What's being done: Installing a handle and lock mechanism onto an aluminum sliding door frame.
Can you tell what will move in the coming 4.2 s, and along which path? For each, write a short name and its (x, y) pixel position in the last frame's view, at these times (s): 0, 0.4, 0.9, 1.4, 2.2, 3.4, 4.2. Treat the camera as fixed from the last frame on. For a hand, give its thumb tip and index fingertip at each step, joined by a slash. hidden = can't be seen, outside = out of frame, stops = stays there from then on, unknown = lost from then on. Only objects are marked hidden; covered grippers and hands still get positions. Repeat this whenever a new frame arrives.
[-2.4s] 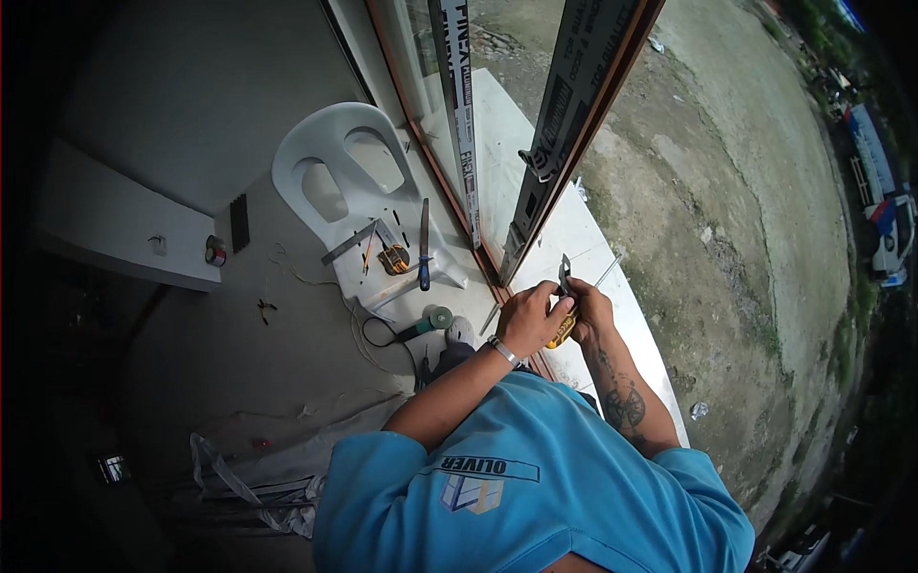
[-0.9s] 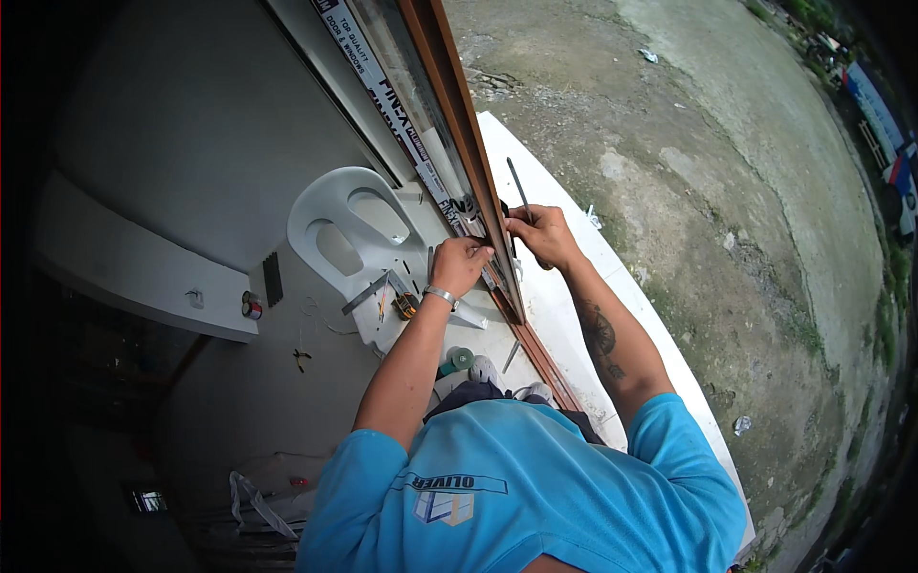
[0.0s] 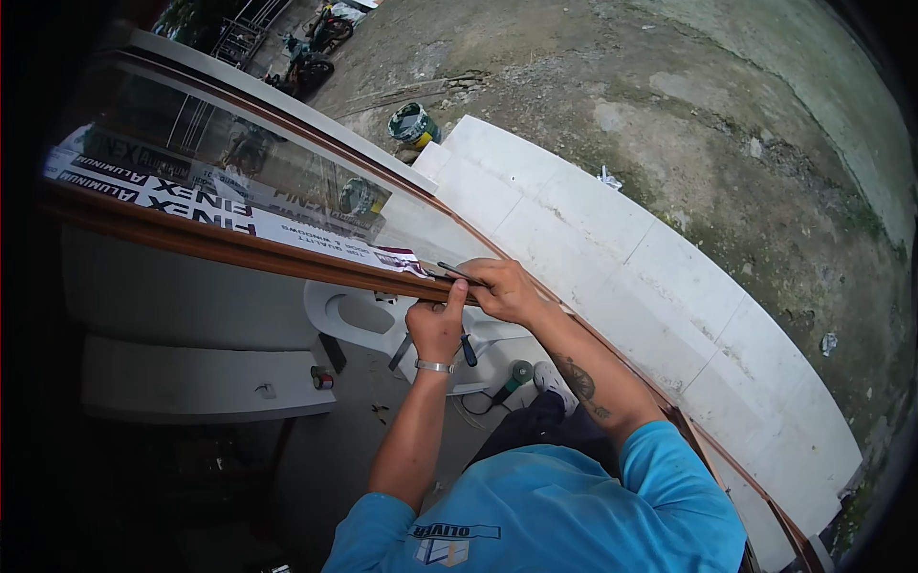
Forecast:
yellow and black screwdriver: (470, 279) (485, 272) (513, 281) (518, 289) (486, 292) (517, 318) (511, 313)
left hand: (464, 282)/(452, 301) (456, 270)/(449, 284) (454, 271)/(447, 285) (456, 272)/(447, 284) (461, 271)/(455, 286) (451, 290)/(448, 278) (428, 258)/(419, 254)
right hand: (471, 286)/(458, 274) (468, 282)/(455, 272) (485, 275)/(478, 265) (487, 281)/(498, 288) (478, 313)/(472, 283) (494, 328)/(501, 304) (498, 323)/(501, 303)

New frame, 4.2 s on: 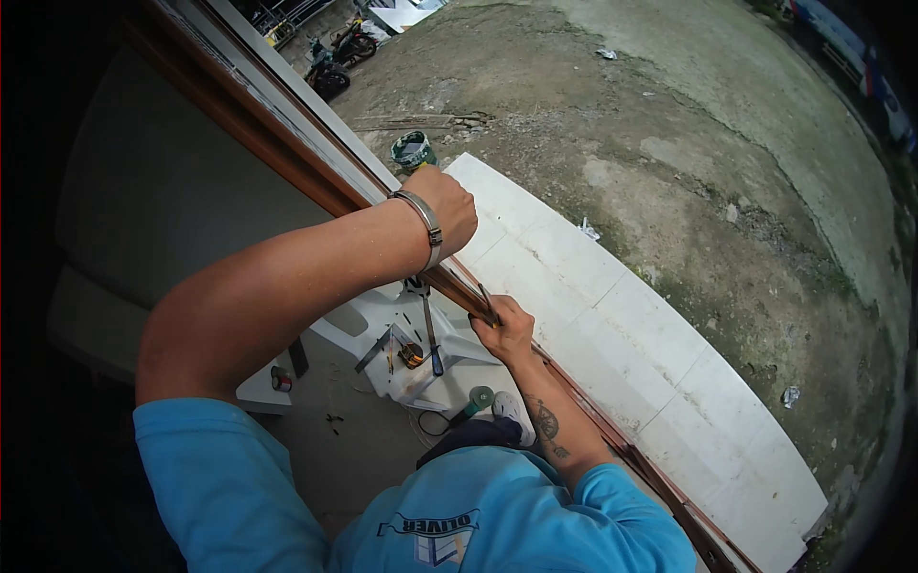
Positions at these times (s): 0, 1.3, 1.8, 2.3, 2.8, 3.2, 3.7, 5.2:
yellow and black screwdriver: (492, 309) (582, 410) (615, 431) (631, 452) (602, 482) (594, 481) (591, 469) (560, 391)
black lock plate with slider: hidden (572, 392) (593, 413) (619, 437) (611, 455) (611, 457) (606, 442) (534, 381)
left hand: (441, 229)/(433, 227) (483, 432)/(483, 424) (575, 448)/(624, 421) (599, 452)/(637, 410) (601, 451)/(634, 410) (602, 448)/(645, 409) (595, 426)/(633, 388) (511, 366)/(529, 346)
right hand: (479, 317)/(485, 299) (563, 397)/(576, 389) (595, 421)/(615, 403) (608, 438)/(635, 418) (607, 470)/(621, 461) (601, 468)/(610, 455) (595, 449)/(610, 442) (530, 374)/(543, 353)

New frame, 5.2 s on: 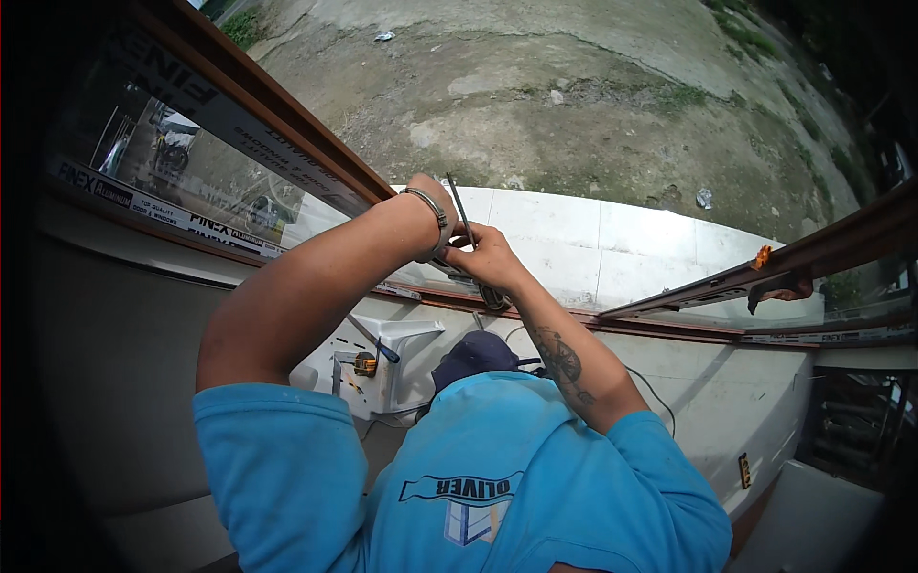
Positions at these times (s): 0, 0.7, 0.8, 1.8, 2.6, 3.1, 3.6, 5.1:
yellow and black screwdriver: (476, 255) (412, 236) (413, 237) (413, 219) (384, 211) (375, 190) (397, 183) (416, 212)
left hand: (420, 250)/(425, 232) (408, 248)/(403, 236) (416, 251)/(412, 238) (415, 265)/(418, 246) (411, 248)/(403, 239) (416, 254)/(407, 243) (414, 261)/(408, 242) (412, 254)/(420, 249)
right hand: (442, 255)/(442, 237) (407, 268)/(385, 246) (408, 267)/(385, 246) (413, 239)/(394, 244) (383, 230)/(364, 230) (344, 205)/(349, 213) (368, 195)/(361, 203) (393, 240)/(386, 233)

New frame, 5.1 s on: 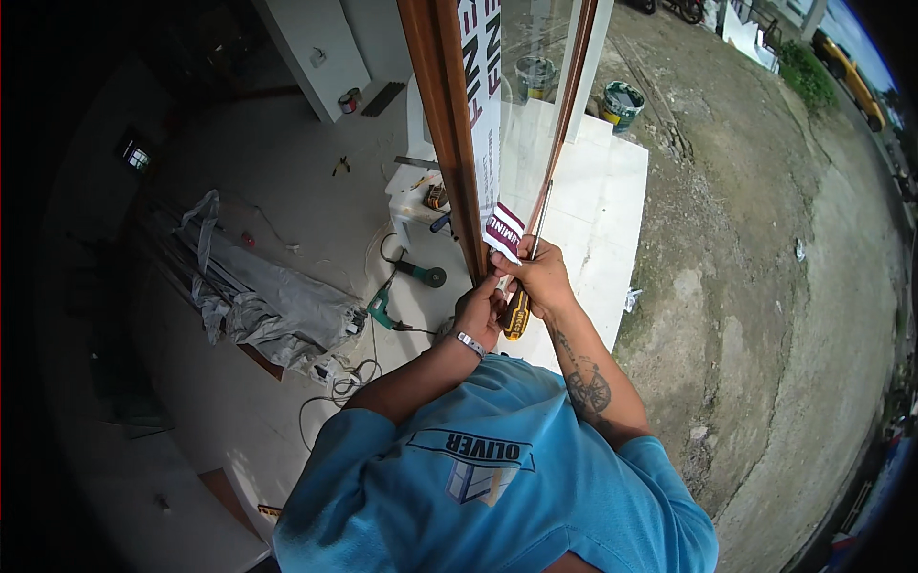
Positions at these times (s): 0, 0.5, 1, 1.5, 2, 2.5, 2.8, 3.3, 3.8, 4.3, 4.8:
yellow and black screwdriver: (524, 286) (528, 281) (526, 283) (507, 304) (494, 318) (501, 314) (494, 333) (507, 289) (507, 286) (510, 285) (535, 303)
black lock plate with slider: hidden hidden hidden hidden (454, 234) (452, 236) (453, 238) (455, 241) (457, 244) (466, 241) (489, 251)
left hand: (493, 272)/(499, 281) (499, 264)/(470, 240) (495, 269)/(474, 245) (451, 260)/(462, 251) (465, 244)/(472, 243) (462, 246)/(467, 246) (457, 253)/(467, 246) (465, 257)/(470, 254) (463, 247)/(468, 253) (471, 272)/(471, 249) (516, 261)/(496, 246)
right hand: (493, 258)/(505, 250) (493, 256)/(499, 249) (495, 261)/(498, 256) (487, 261)/(487, 254) (493, 270)/(500, 255) (486, 274)/(498, 255) (477, 277)/(493, 256) (478, 281)/(488, 263) (481, 278)/(488, 261) (486, 280)/(492, 259) (524, 294)/(518, 259)

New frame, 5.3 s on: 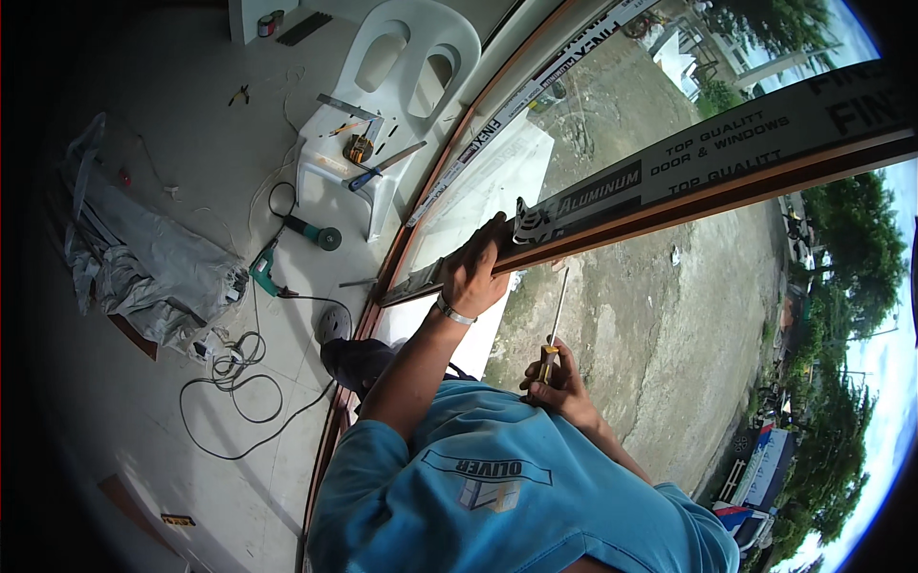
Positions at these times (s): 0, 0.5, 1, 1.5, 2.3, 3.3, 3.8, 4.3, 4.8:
yellow and black screwdriver: (549, 351) (767, 362) (767, 341) (516, 198) (428, 203) (428, 161) (422, 167) (420, 155) (410, 164)
black lock plate with slider: (496, 239) (470, 240) (477, 239) (504, 237) (519, 230) (529, 226) (515, 227) stops
left hand: (505, 250)/(496, 228) (506, 249)/(478, 228) (517, 250)/(486, 230) (532, 249)/(490, 229) (545, 250)/(511, 229) (551, 247)/(515, 233) (544, 241)/(514, 232) (540, 238)/(512, 231) (538, 236)/(508, 229)
right hand: (536, 387)/(551, 337) (765, 368)/(817, 330) (725, 381)/(801, 312) outside (306, 142)/(304, 116) (363, 148)/(334, 134) (366, 124)/(350, 114) (344, 137)/(337, 124) (346, 162)/(340, 137)

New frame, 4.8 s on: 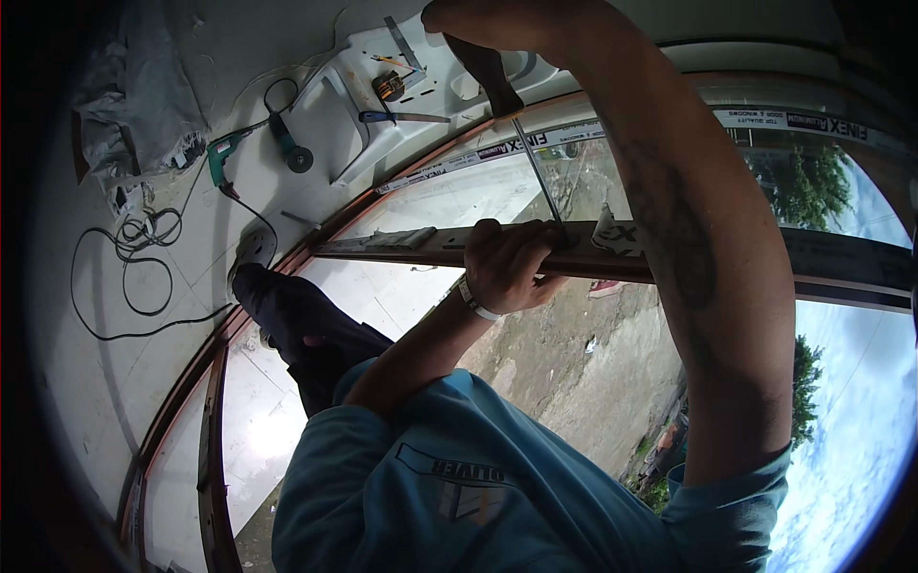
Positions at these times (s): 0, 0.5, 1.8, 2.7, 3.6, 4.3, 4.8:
yellow and black screwdriver: (509, 109) (512, 107) (510, 112) (566, 48) (357, 97) (372, 99) (387, 162)
black lock plate with slider: (559, 236) (559, 238) (550, 245) (436, 216) hidden hidden (488, 247)
left hand: (567, 261)/(552, 237) (571, 264)/(552, 240) (568, 263)/(550, 252) (417, 238)/(416, 226) (356, 61)/(354, 58) (245, 140)/(243, 144) (304, 197)/(306, 196)
right hand: (452, 57)/(457, 33) (453, 28)/(440, 26) (453, 20)/(421, 20) (562, 58)/(568, 27) (375, 71)/(371, 78) (371, 71)/(371, 76) (332, 116)/(333, 106)

